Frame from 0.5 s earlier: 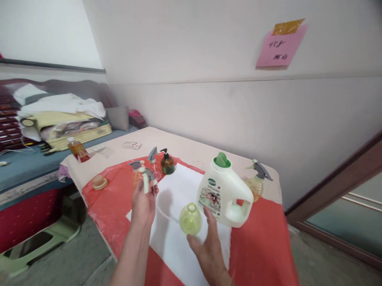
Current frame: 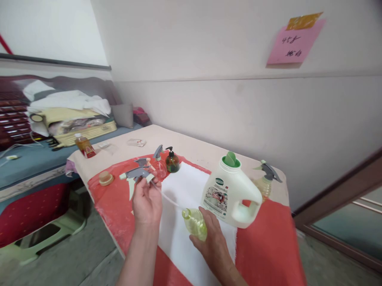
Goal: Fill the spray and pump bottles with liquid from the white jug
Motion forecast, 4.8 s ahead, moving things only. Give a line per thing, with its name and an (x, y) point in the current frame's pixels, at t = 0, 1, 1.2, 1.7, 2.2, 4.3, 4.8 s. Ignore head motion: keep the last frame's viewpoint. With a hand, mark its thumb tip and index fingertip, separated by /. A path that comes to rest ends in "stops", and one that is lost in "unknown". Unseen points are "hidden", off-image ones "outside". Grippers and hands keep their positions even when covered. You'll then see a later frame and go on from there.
ribbed yellow spray bottle: (196, 224) (213, 228) (217, 244) (208, 223) (205, 219) hidden (280, 207)
gray spray head with pale green trigger: (137, 176) (189, 186) (191, 185) (176, 183) (175, 184) hidden (308, 194)
left hand: (146, 178)/(145, 175) (196, 193)/(196, 188) (195, 193)/(196, 191) (184, 188)/(182, 185) (184, 189)/(181, 185) (213, 199)/(206, 197) (168, 186)/(165, 186)
right hand: (197, 235)/(200, 208) (207, 231)/(208, 208) (219, 222)/(203, 217) (219, 216)/(199, 216) (218, 218)/(205, 209) unknown

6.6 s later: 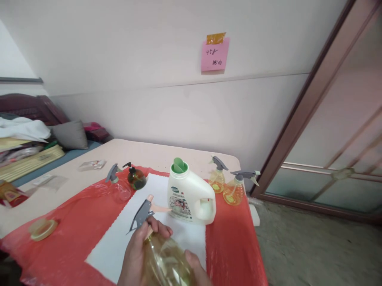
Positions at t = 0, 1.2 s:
smooth yellow spray bottle: (167, 262) (173, 255)
gray spray head with peach trigger: (143, 214) (109, 222)
left hand: (148, 220)/(154, 231) (112, 217)/(119, 220)
right hand: (189, 249)/(165, 249) (176, 277)/(175, 234)

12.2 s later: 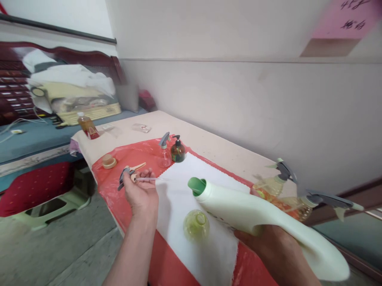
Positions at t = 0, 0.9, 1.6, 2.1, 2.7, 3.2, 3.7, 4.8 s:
smooth yellow spray bottle: (196, 226) (196, 226) (215, 224) (230, 226) (233, 227) (234, 228) (234, 240) (220, 230)
gray spray head with peach trigger: (127, 176) (185, 180) (192, 177) (192, 179) (198, 181) (199, 182) (197, 184) (190, 182)
left hand: (127, 170)/(136, 174) (194, 184)/(200, 192) (199, 182)/(205, 190) (196, 182)/(203, 188) (205, 189)/(213, 196) (208, 190)/(213, 197) (207, 190)/(209, 199) (200, 186)/(200, 195)

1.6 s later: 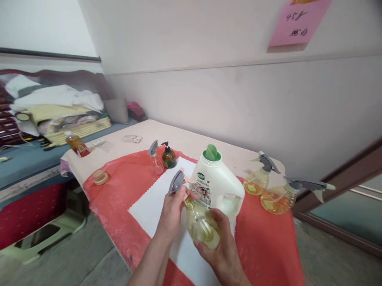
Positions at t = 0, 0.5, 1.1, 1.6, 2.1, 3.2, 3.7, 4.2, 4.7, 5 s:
smooth yellow spray bottle: (202, 225) (212, 225) (215, 225) (216, 226) (215, 237) (205, 230) (210, 232) (209, 222) (207, 222) (211, 222)
gray spray head with peach trigger: (177, 182) (178, 184) (183, 185) (185, 186) (183, 188) (176, 187) (183, 185) (176, 189) (177, 187) (180, 188)
left hand: (184, 186)/(191, 193) (181, 187)/(190, 192) (190, 192)/(198, 198) (193, 192)/(199, 199) (192, 193)/(196, 202) (185, 190)/(187, 199) (191, 193)/(196, 196) (188, 191)/(192, 192) (188, 189)/(192, 192) (192, 192)/(196, 194)
right hand: (200, 239)/(211, 212) (207, 238)/(217, 212) (207, 237)/(219, 211) (207, 238)/(219, 212) (222, 226)/(209, 213) (217, 222)/(198, 225) (221, 222)/(197, 228) (200, 238)/(219, 213) (201, 240)/(218, 212) (207, 240)/(215, 212)

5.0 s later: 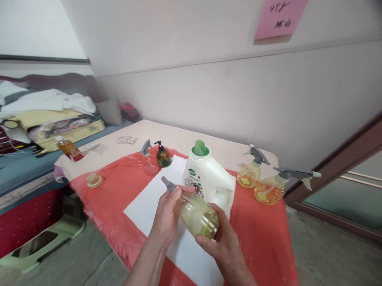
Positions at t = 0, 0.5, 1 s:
smooth yellow spray bottle: (198, 215) (195, 222) (196, 224)
right hand: (197, 233)/(206, 206) (196, 235)/(199, 209) (198, 234)/(196, 213)

